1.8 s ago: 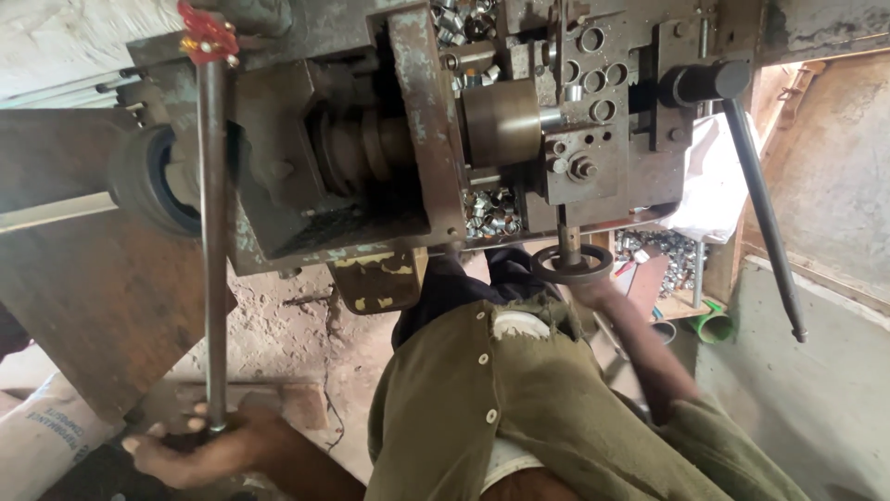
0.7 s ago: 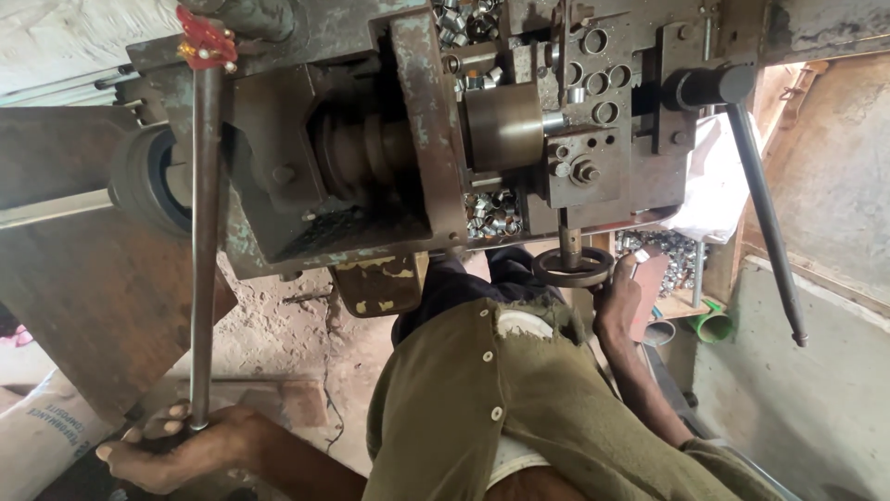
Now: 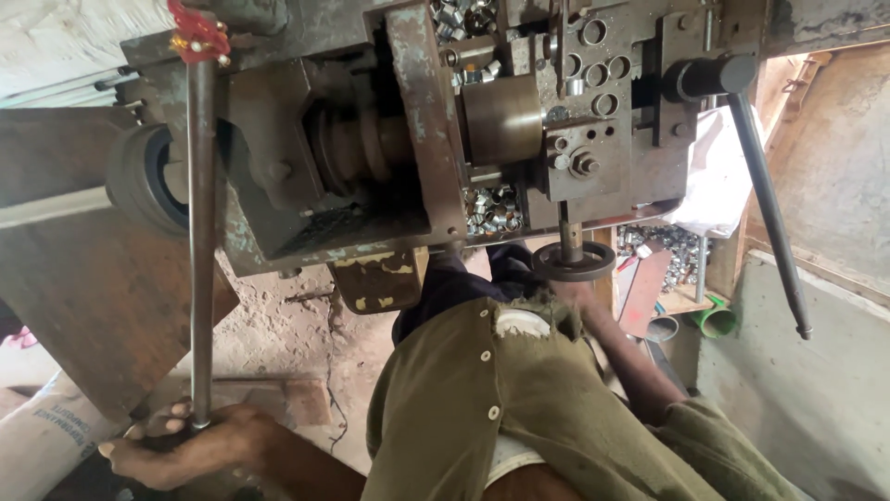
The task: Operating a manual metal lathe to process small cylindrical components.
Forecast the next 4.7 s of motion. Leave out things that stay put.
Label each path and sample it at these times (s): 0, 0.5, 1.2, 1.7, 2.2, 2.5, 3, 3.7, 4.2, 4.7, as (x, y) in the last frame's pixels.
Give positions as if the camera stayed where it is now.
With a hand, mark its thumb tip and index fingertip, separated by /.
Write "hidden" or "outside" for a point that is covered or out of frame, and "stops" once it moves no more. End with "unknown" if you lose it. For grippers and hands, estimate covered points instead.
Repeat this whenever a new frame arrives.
left hand: (128, 468)/(146, 431) (196, 413)/(140, 446) (117, 475)/(145, 438) (110, 469)/(140, 432) (137, 457)/(128, 433) (143, 455)/(126, 441) (167, 429)/(131, 447) (145, 446)/(121, 439) (170, 416)/(121, 440) (125, 454)/(131, 426)
right hand: (551, 266)/(553, 263) (557, 268)/(552, 262) (564, 272)/(550, 269) (629, 258)/(605, 267) (547, 272)/(551, 270) (592, 278)/(581, 281) (558, 273)/(546, 269) (592, 267)/(576, 277) (633, 252)/(606, 277) (569, 264)/(567, 263)

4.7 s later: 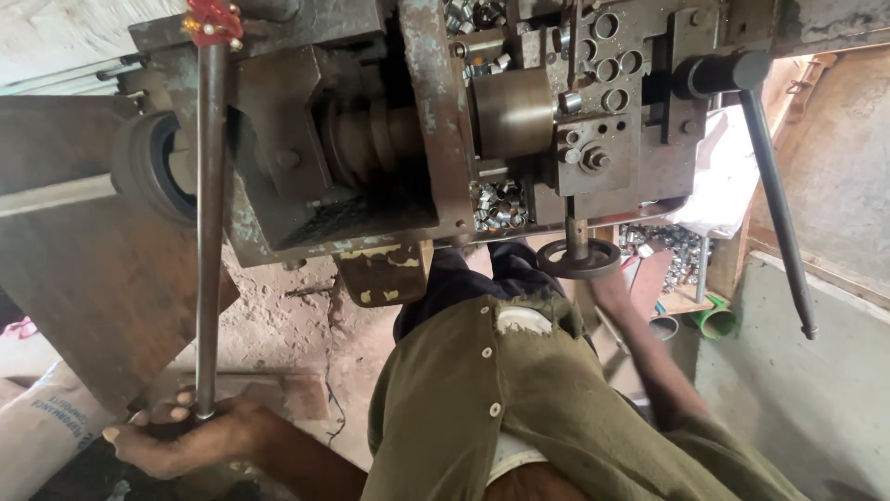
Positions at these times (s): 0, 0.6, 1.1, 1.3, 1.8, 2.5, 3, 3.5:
left hand: (125, 449)/(132, 421) (178, 409)/(129, 440) (161, 419)/(121, 438) (150, 435)/(124, 435) (109, 461)/(143, 426) (150, 442)/(128, 428) (184, 404)/(136, 439) (129, 461)/(143, 429)
right hand: (572, 265)/(570, 263) (564, 271)/(546, 267) (552, 277)/(552, 270) (606, 265)/(582, 273) (631, 256)/(613, 267) (595, 276)/(587, 280) (561, 272)/(552, 265) (557, 275)/(557, 269)

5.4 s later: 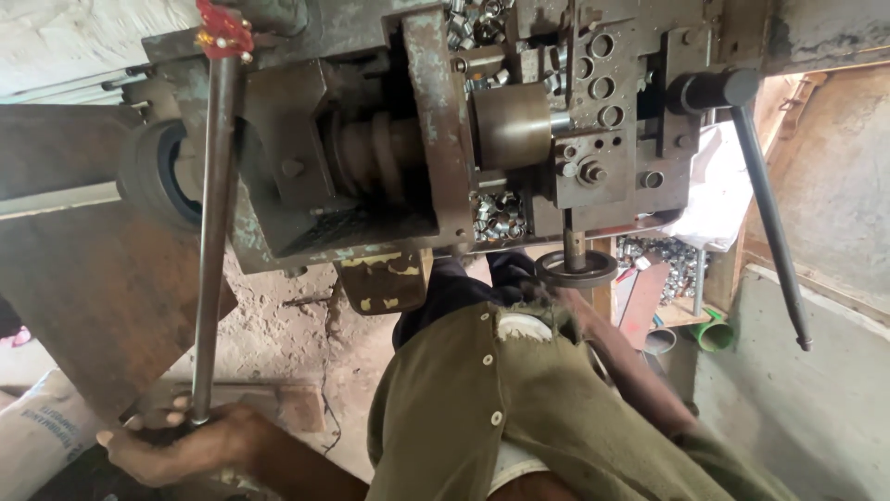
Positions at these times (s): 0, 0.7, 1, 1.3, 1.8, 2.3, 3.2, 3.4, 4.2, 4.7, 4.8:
left hand: (157, 428)/(118, 432) (123, 452)/(149, 428) (136, 447)/(121, 436) (164, 418)/(124, 438) (178, 400)/(120, 437) (132, 445)/(127, 424) (153, 455)/(133, 426) (157, 446)/(135, 426) (181, 427)/(147, 439) (132, 457)/(145, 426) (145, 456)/(134, 427)
right hand: (580, 273)/(569, 269) (631, 265)/(599, 281) (645, 266)/(613, 297) (611, 274)/(594, 298) (578, 293)/(572, 291) (559, 284)/(552, 280) (643, 259)/(608, 282) (641, 258)/(617, 291) (564, 295)/(553, 286) (584, 286)/(575, 281) (585, 278)/(577, 277)

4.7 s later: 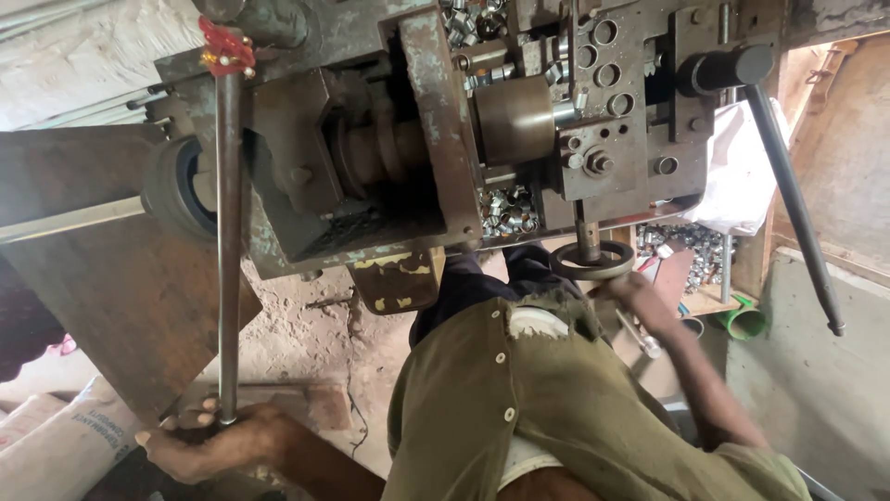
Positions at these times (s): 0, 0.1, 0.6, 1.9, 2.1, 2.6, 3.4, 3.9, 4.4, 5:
left hand: (159, 451)/(171, 421) (171, 450)/(161, 422) (165, 445)/(159, 421) (216, 408)/(170, 434) (191, 423)/(156, 436) (187, 428)/(159, 432) (191, 422)/(158, 424) (183, 435)/(166, 414) (227, 398)/(181, 432) (149, 438)/(178, 416)
right hand: (598, 279)/(589, 274) (599, 271)/(591, 270) (648, 250)/(612, 256) (575, 275)/(572, 272) (568, 269)/(565, 264) (577, 272)/(572, 265) (657, 249)/(644, 285) (582, 261)/(583, 258) (570, 265)/(569, 258) (572, 272)/(573, 262)

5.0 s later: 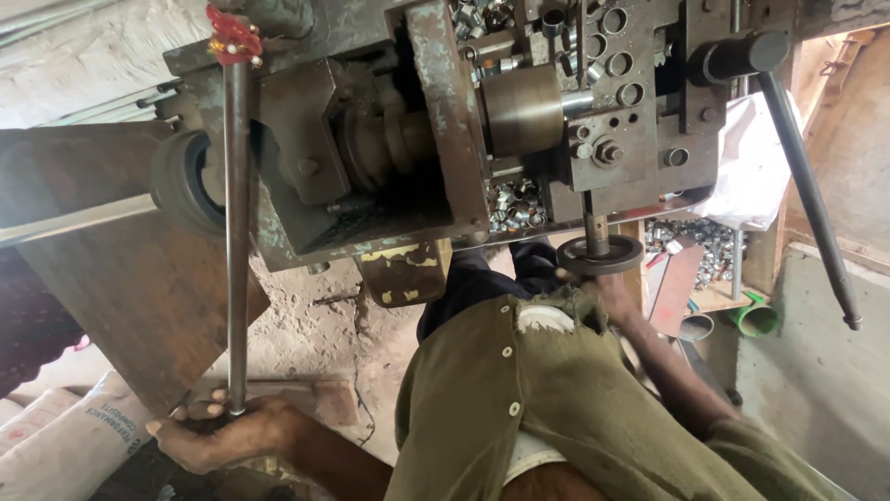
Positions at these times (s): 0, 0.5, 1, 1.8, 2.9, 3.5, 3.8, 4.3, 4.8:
left hand: (155, 435)/(184, 414) (158, 441)/(188, 415) (185, 448)/(179, 412) (214, 398)/(175, 429) (188, 434)/(165, 418) (200, 431)/(165, 417) (234, 396)/(188, 425) (162, 437)/(168, 403) (186, 426)/(163, 419)
right hand: (578, 270)/(579, 260) (664, 246)/(624, 265) (615, 254)/(606, 271) (579, 266)/(567, 258) (664, 246)/(648, 282) (608, 261)/(601, 262) (573, 266)/(568, 266) (608, 274)/(597, 265) (642, 256)/(610, 265)

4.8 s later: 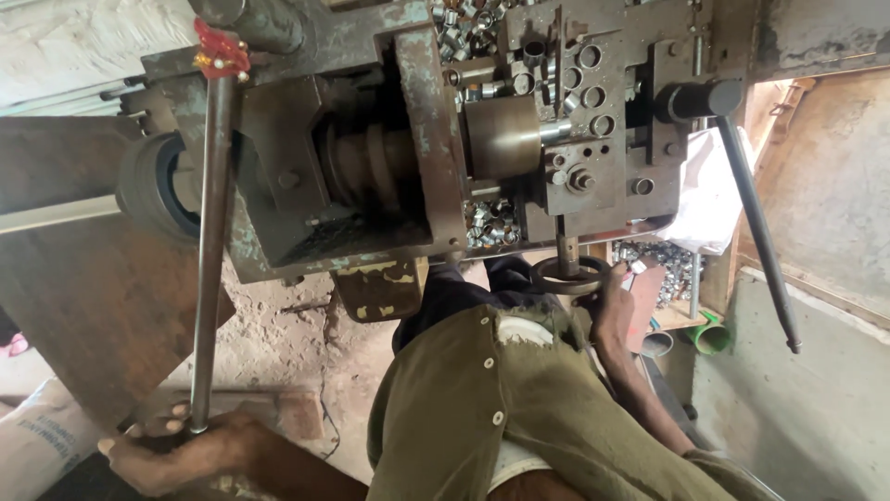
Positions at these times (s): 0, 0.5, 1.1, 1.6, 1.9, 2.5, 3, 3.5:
long steel lever with red cloth: (210, 248) (217, 242) (217, 245) (236, 248) (215, 245) stops
left hand: (147, 445)/(120, 438) (163, 416)/(120, 436) (171, 409)/(126, 444) (193, 409)/(141, 442) (143, 442)/(149, 427) (142, 448)/(128, 435) (157, 423)/(120, 437) (172, 414)/(126, 436)
right hand: (614, 271)/(583, 279) (633, 264)/(609, 294) (575, 276)/(569, 272) (566, 279)/(555, 272) (576, 286)/(571, 275) (629, 261)/(591, 267) (585, 268)/(576, 284) (560, 298)/(553, 288)

